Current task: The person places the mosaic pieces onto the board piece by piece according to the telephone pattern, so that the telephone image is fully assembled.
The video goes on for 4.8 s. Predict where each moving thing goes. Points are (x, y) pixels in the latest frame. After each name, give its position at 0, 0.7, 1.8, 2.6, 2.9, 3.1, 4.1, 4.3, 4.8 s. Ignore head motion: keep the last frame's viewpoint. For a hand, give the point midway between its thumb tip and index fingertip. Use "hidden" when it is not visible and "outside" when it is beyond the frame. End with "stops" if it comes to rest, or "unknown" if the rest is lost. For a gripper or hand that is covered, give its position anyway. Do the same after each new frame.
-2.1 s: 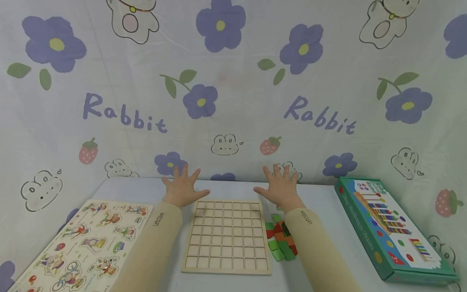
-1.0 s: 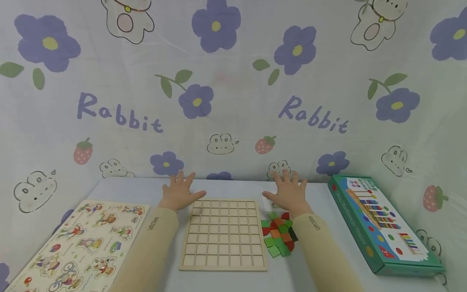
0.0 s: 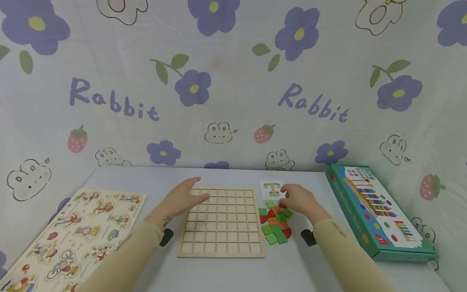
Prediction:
green square tile: (287, 213) (287, 213) (287, 212) (268, 199) (246, 203) (243, 205) stops
left hand: (211, 182) (196, 211) (192, 233) stops
right hand: (280, 192) (288, 209) (288, 210) (271, 196) (251, 199) (248, 200) (252, 197) (267, 192) (286, 198)

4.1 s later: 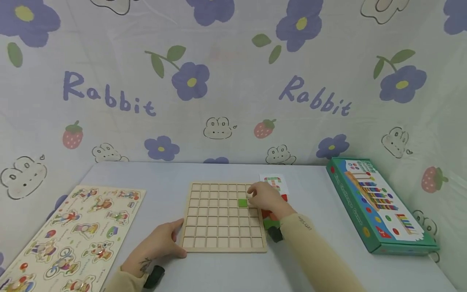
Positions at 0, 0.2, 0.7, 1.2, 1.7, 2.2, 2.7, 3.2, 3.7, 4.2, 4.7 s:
red quarter-circle tile: (285, 197) (285, 197) (285, 197) (284, 198) (284, 198) (261, 189) (243, 193) stops
right hand: (252, 192) (268, 187) (287, 193) (284, 194) (285, 194) (264, 183) (248, 187) (247, 187) (248, 189) (268, 181) (286, 203)

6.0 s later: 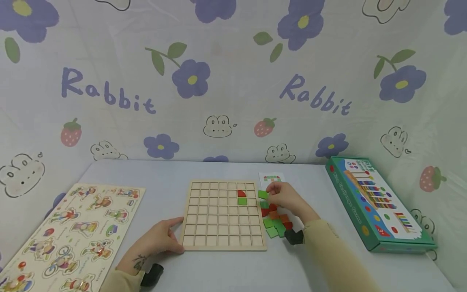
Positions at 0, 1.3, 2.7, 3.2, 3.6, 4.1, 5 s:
green square tile: (263, 195) (233, 192) stops
right hand: (268, 192) (240, 189) (263, 173) (273, 190) (271, 192) (272, 195) (270, 191)

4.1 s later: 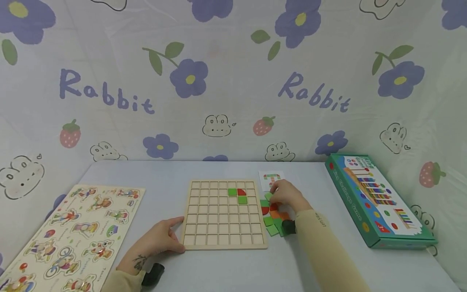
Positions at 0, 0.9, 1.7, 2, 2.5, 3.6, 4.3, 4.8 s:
light green square tile: (269, 195) (268, 192) (227, 186) (224, 191) stops
right hand: (271, 193) (270, 189) (234, 185) (232, 187) (230, 186) (285, 221) (284, 226) (285, 227)

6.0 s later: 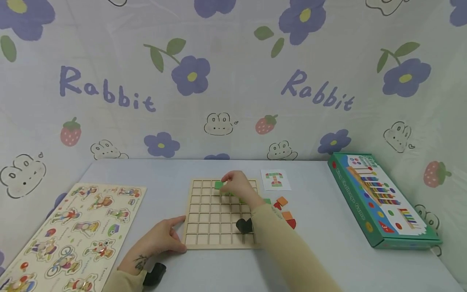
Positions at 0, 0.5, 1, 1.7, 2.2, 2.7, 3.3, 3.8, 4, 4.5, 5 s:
red quarter-circle tile: (292, 223) (292, 223) (292, 223) (292, 223) (292, 223) (291, 225) (292, 226) (287, 202) (271, 186) (232, 175) (211, 185)
right hand: (226, 183) (224, 186) (222, 186) (238, 177) (273, 189) (291, 215) (292, 216) (285, 199) (271, 184) (237, 173) (218, 180)

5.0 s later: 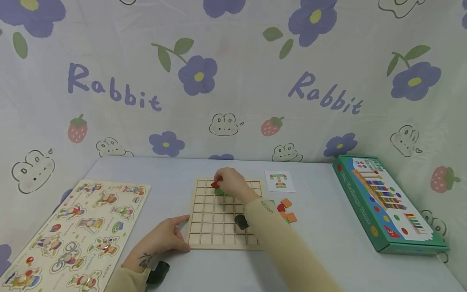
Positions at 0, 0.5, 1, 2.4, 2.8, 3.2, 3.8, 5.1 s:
green square tile: (285, 224) (285, 224) (285, 224) (285, 224) (285, 224) (286, 226) (282, 214) (210, 198)
right hand: (223, 180) (216, 183) (215, 187) (277, 183) (287, 215) (286, 220) (282, 210) (219, 194)

